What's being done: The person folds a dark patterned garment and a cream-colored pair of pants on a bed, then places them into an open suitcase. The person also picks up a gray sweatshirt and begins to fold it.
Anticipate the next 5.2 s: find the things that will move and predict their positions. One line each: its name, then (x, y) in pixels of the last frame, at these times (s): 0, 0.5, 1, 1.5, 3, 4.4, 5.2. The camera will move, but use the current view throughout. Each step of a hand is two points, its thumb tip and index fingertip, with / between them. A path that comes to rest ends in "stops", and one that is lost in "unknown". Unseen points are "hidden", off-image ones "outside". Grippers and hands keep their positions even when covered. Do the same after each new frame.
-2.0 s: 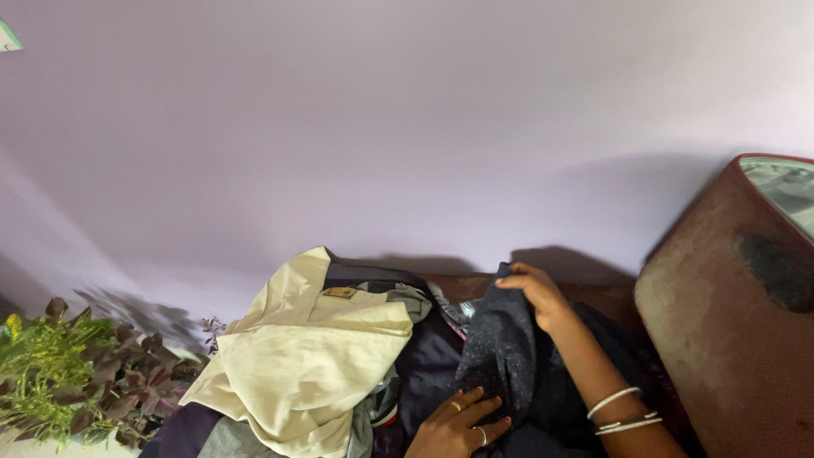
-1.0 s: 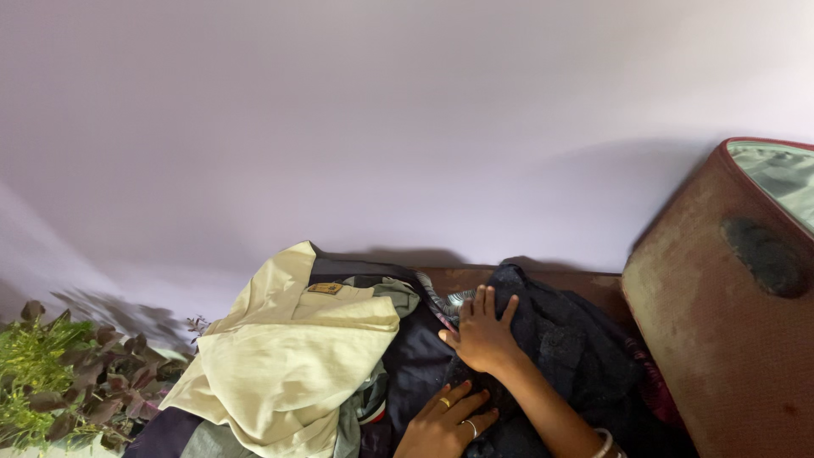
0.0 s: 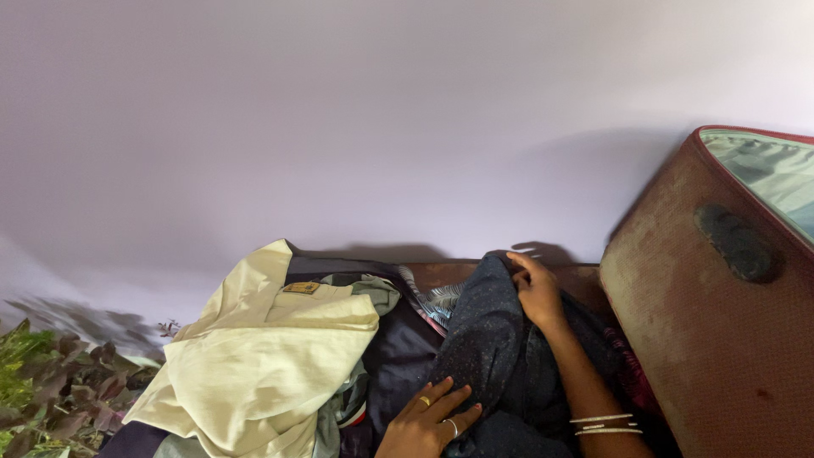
dark speckled garment: (496, 356) (496, 352) (492, 360) (490, 359) (500, 420) (475, 401) (463, 410)
left hand: (463, 427)/(474, 409) (462, 425)/(472, 408) (459, 424)/(470, 405) (454, 420)/(466, 406) outside/(461, 377) (404, 374)/(407, 352) (445, 354)/(410, 296)
right hand: (517, 278)/(507, 252) (506, 279)/(508, 275) (504, 285)/(502, 273) (509, 287)/(493, 277) (467, 358)/(479, 327) (485, 353)/(489, 352) (458, 407)/(465, 336)

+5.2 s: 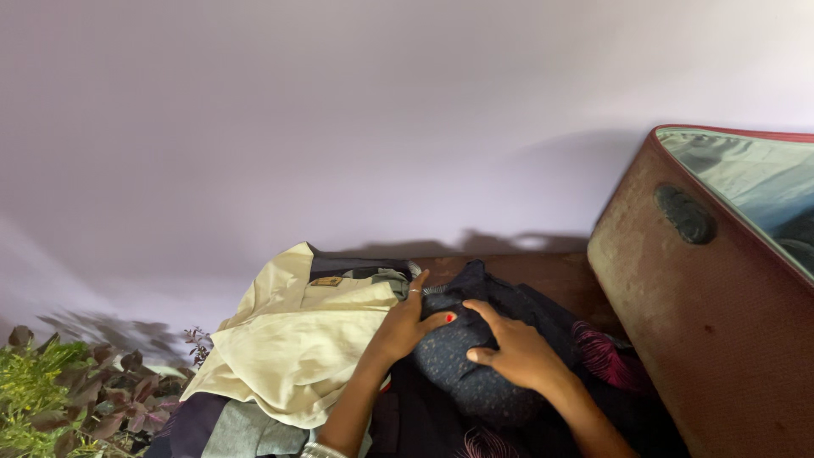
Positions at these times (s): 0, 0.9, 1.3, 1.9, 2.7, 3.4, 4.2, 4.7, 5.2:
dark speckled garment: (471, 363) (476, 350) (468, 339) (468, 323) (482, 310) (473, 329) (458, 331) (470, 348) (487, 372)
dark feather-print bed sheet: (439, 422) (439, 422) (439, 422) (439, 422) (439, 422) (439, 422) (525, 403) (540, 393) (490, 421)
left hand: (453, 317)/(421, 272) (473, 309)/(463, 290) (461, 306)/(464, 287) (423, 290)/(419, 270) (452, 296)/(432, 292) (445, 291)/(461, 294) (430, 282)/(449, 286) (451, 305)/(463, 312) (485, 350)/(465, 319)
right hand: (466, 358)/(470, 302) (516, 389)/(513, 356) (458, 365)/(476, 322) (452, 377)/(472, 309) (502, 306)/(492, 294) (509, 291)/(508, 292) (493, 330)/(485, 303) (517, 282)/(520, 267) (501, 336)/(489, 300)

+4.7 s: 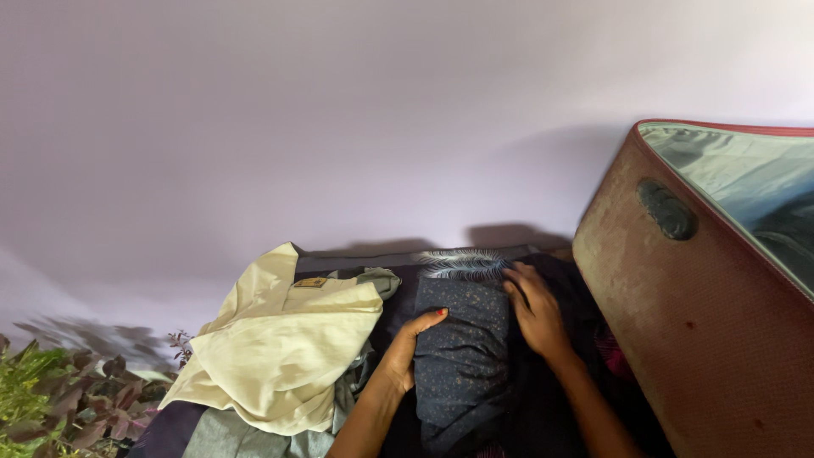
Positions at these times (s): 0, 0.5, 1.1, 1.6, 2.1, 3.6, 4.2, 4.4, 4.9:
dark speckled garment: (462, 356) (479, 380) (464, 348) (465, 353) (449, 352) (454, 349) (471, 354) (471, 360) (486, 327)
dark feather-print bed sheet: (532, 401) (483, 429) stops
left hand: (440, 313)/(454, 319) (476, 359)/(457, 326) (418, 347)/(397, 326) (442, 351)/(423, 307) (466, 369)/(432, 320) (470, 377)/(440, 326) (433, 354)/(412, 323) (435, 356)/(414, 325) (404, 336)/(396, 309)
right hand: (508, 288)/(510, 271) (491, 343)/(480, 306) (499, 313)/(490, 315) (483, 293)/(495, 266) (450, 331)/(450, 302) (448, 328)/(450, 302) (488, 312)/(516, 291) (488, 323)/(492, 312) (488, 319)/(498, 261)

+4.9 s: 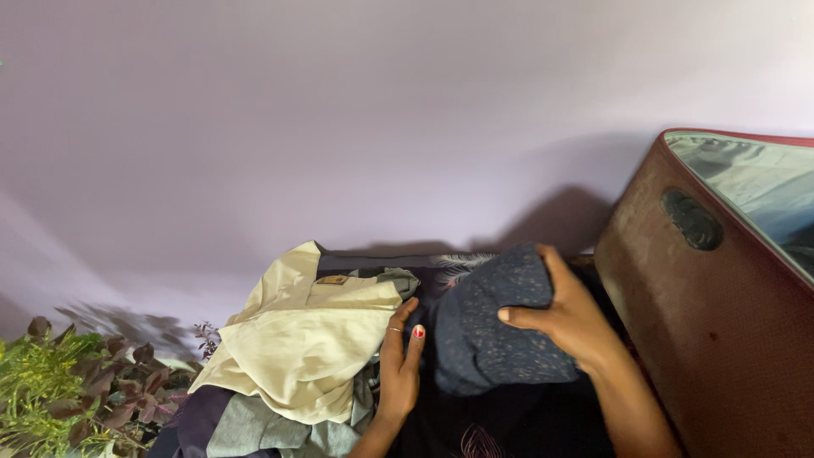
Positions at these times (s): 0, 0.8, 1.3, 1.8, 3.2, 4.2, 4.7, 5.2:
dark speckled garment: (502, 324) (465, 363) (483, 373) (477, 362) (518, 371) outside outside (794, 332)
left hand: (420, 329)/(412, 303) (459, 363)/(438, 329) (471, 376)/(465, 358) (470, 375)/(468, 364) (441, 341)/(443, 323) outside outside (778, 266)/(699, 204)
right hand: (505, 317)/(516, 259) (490, 309)/(471, 292) (488, 316)/(493, 321) (471, 320)/(469, 291) (528, 342)/(561, 292) outside outside outside

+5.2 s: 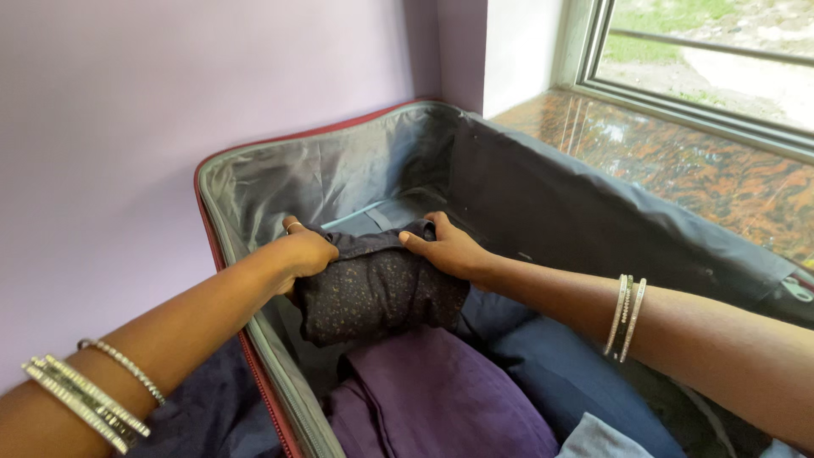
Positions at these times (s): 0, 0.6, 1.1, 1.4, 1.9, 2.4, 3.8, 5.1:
dark speckled garment: (379, 286) (386, 290) (368, 286) (334, 280) hidden hidden hidden hidden
left hand: (333, 250)/(281, 224) (373, 356)/(391, 280) (433, 330)/(442, 247) (431, 315)/(434, 219) (184, 271)/(163, 127) outside outside outside
right hand: (404, 240)/(427, 218) (411, 302)/(407, 256) (440, 316)/(423, 259) (445, 305)/(414, 231) (223, 250)/(146, 168) outside outside outside

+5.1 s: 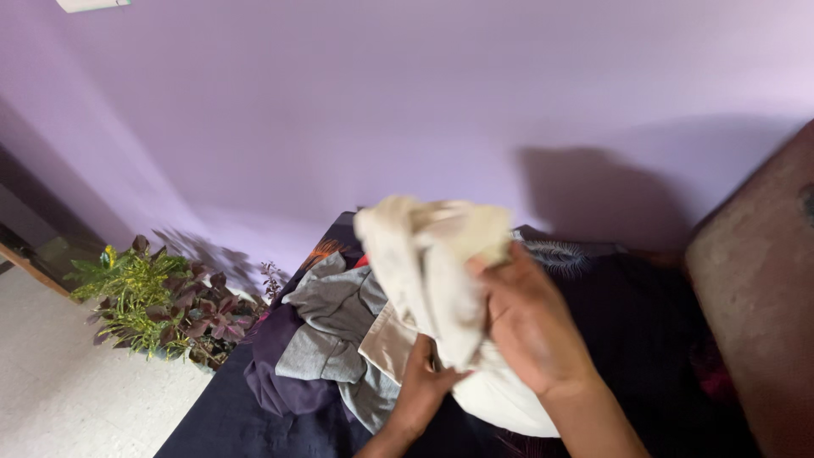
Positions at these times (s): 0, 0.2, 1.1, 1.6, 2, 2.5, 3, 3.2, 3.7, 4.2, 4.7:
cream-colored pants: (443, 299) (434, 333) (555, 236) (617, 340) (567, 339) (540, 222) (507, 306) (505, 314) (517, 242) (480, 292) (471, 291)
left hand: (474, 371)/(447, 319) (413, 353)/(419, 327) (407, 323)/(432, 325) (461, 435)/(467, 394) (401, 395)/(410, 379) (308, 289)/(300, 276) (331, 316)/(322, 286) (350, 320)/(347, 294) (363, 318)/(355, 294) (346, 352)/(384, 327) (347, 304)/(357, 294)
right hand: (475, 269)/(462, 239) (459, 284)/(450, 279) (678, 206)/(724, 165) (728, 207)/(764, 161) (717, 224)/(742, 180) (692, 244)/(706, 200) (660, 300)/(674, 265) (648, 292)/(656, 262) (690, 218)/(702, 176) (604, 242)/(603, 216) (366, 386)/(366, 323)

